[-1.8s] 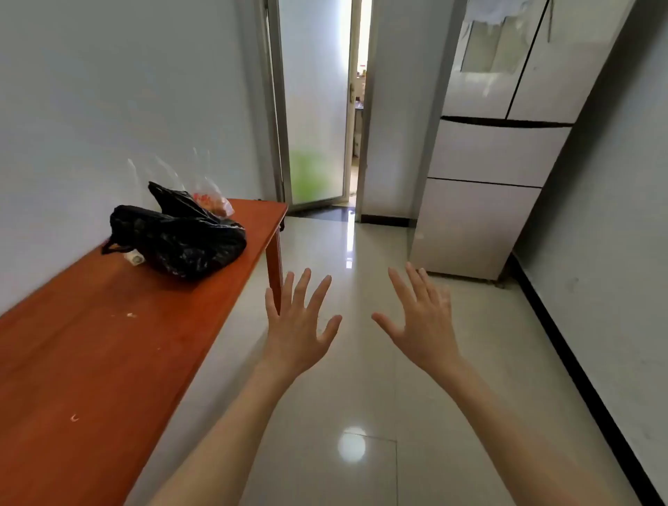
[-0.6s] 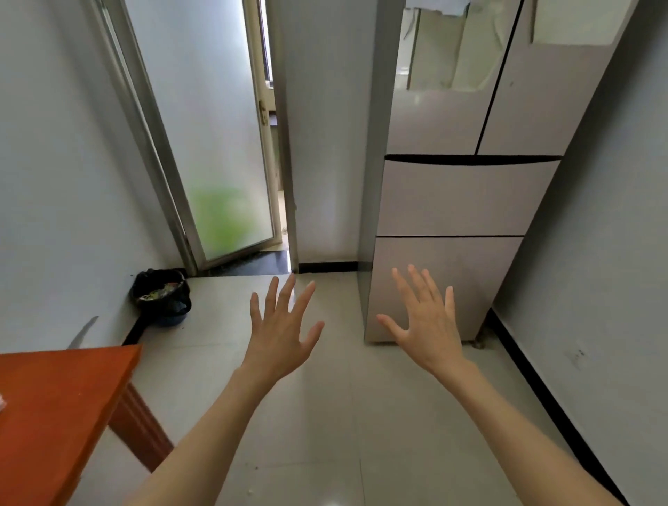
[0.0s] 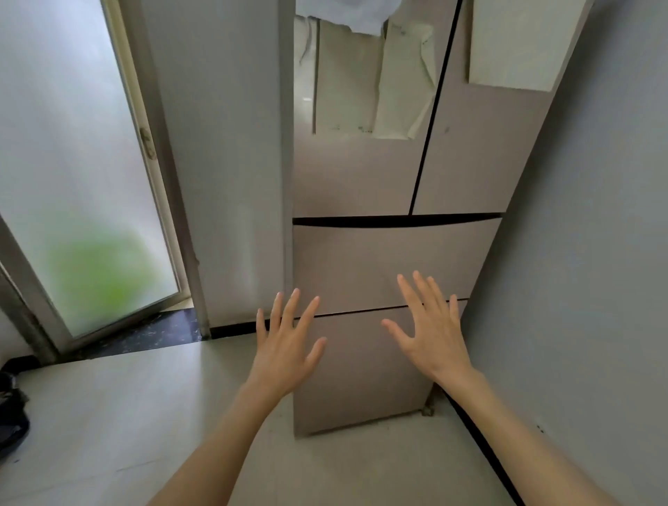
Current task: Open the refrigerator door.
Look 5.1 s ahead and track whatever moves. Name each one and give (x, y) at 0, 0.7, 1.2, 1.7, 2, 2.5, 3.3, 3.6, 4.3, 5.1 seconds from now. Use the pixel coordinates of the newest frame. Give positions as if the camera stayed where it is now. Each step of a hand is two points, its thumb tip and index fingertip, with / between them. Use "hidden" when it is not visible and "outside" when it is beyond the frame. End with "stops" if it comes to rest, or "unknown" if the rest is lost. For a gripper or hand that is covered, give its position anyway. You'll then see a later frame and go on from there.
left upper refrigerator door: (365, 104) (365, 104) (362, 111) (360, 111) (362, 108) (375, 110) (389, 93) (336, 87) (270, 69) (290, 70)
left hand: (325, 338)/(316, 295) (390, 230)/(374, 229) (384, 193)/(381, 211) (388, 201)/(385, 209) (389, 202)/(386, 211) (389, 216)/(390, 224) (417, 168)/(422, 136) (381, 161)/(348, 105) (253, 186)/(230, 140) (382, 176)/(378, 142)
right hand: (385, 316)/(403, 271) (427, 203)/(435, 174) (417, 189)/(430, 150) (419, 198)/(430, 152) (419, 198)/(433, 149) (423, 187)/(430, 151) (397, 197)/(413, 186) (371, 205)/(372, 184) (307, 220)/(293, 181) (412, 179)/(419, 145)

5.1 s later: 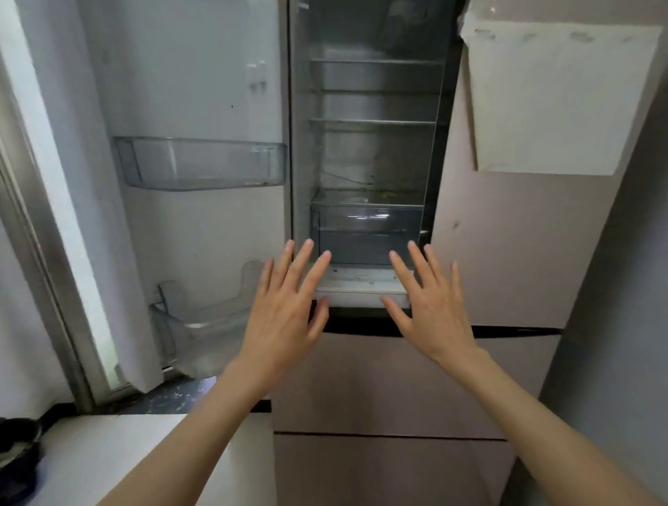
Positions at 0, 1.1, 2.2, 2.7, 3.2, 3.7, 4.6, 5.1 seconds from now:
right upper refrigerator door: (538, 167) (516, 176) (589, 201) outside outside outside (575, 270) (575, 270)
left hand: (324, 299)/(324, 254) (433, 239)/(423, 218) (542, 295)/(547, 250) (652, 330)/outside (663, 247)/outside outside (440, 353)/(430, 302) (319, 366)/(314, 314)
right hand: (383, 297)/(394, 253) (421, 272)/(463, 230) (579, 335)/(617, 280) outside outside outside (492, 350)/(498, 295) (357, 344)/(362, 290)

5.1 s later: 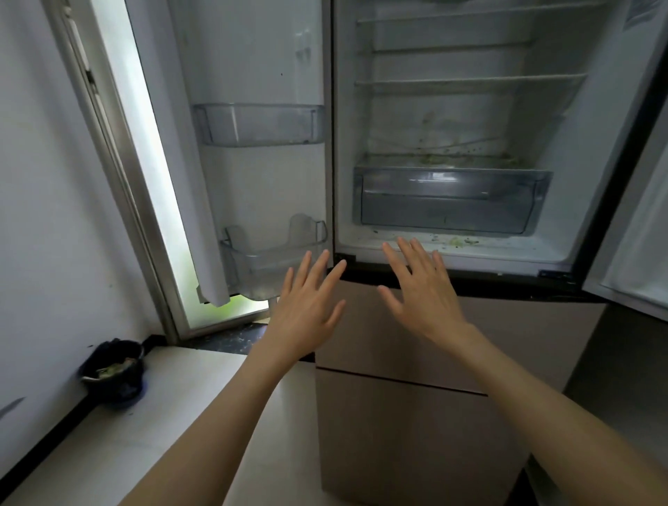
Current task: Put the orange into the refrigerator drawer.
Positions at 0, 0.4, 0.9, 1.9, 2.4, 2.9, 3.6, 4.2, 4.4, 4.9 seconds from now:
clear refrigerator drawer: (449, 200) (449, 200) (449, 200) (449, 210) (452, 215) (435, 214) (435, 214) hidden hidden hidden
left hand: (345, 295)/(343, 254) (398, 238)/(398, 205) (412, 184)/(408, 160) (410, 190)/(405, 176) (415, 190)/(408, 177) (413, 198)/(407, 176) (301, 392)/(293, 361) outside outside outside
right hand: (378, 281)/(386, 237) (424, 227)/(431, 193) (466, 185)/(475, 161) (475, 191)/(487, 180) (479, 192)/(494, 183) (479, 201)/(491, 182) (333, 373)/(334, 341) (1, 469)/(3, 431) outside outside

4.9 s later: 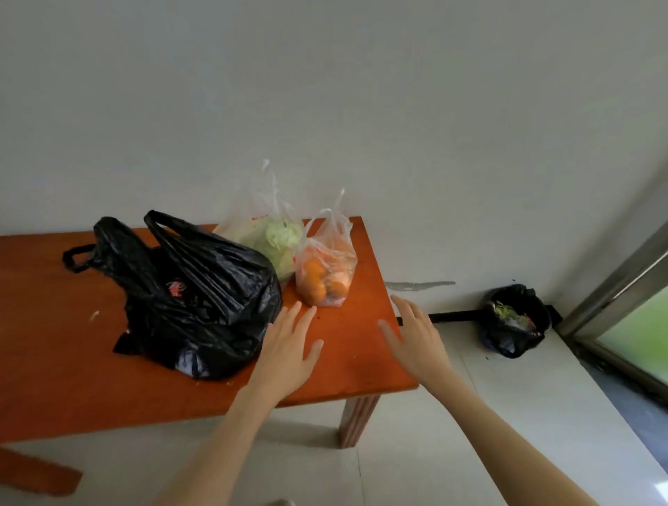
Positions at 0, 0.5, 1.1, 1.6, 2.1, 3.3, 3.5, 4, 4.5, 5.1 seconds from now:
clear plastic bag for oranges: (326, 269) (326, 269) (331, 258) (327, 263) (328, 265) (345, 292) (347, 296) (346, 296) stops
left hand: (321, 336)/(310, 300) (312, 254)/(317, 222) (333, 264)/(343, 258) (319, 286)/(331, 279) (310, 259)/(307, 234) (315, 255)/(321, 246) (353, 234)/(356, 194) (322, 263)/(320, 269) (319, 260)/(307, 256) (323, 252)/(325, 260)
right hand: (378, 317)/(391, 292) (334, 203)/(333, 236) (334, 227)/(337, 260) (325, 261)/(329, 280) (351, 284)/(347, 280) (403, 297)/(411, 303) (397, 289)/(399, 290) (400, 294)/(393, 295) (377, 293)/(379, 297) (412, 299)/(406, 291)

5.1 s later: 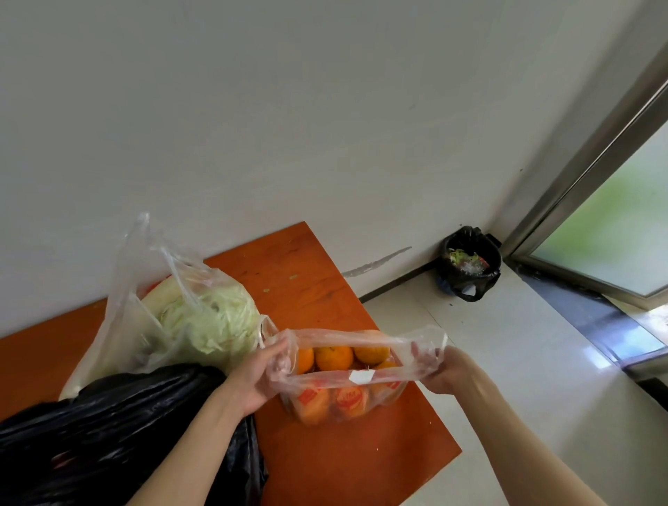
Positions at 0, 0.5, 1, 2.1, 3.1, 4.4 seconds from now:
orange: (334, 357) (334, 357) (337, 356) (353, 395) hidden hidden
orange: hidden hidden (385, 378) (441, 413) hidden hidden
left hand: (292, 334)/(295, 333) (342, 356)/(354, 344) (340, 375)/(337, 338) (375, 420)/(353, 362) unknown
right hand: (427, 349)/(419, 345) (376, 346)/(371, 335) (381, 362)/(380, 329) (418, 414)/(447, 383) unknown

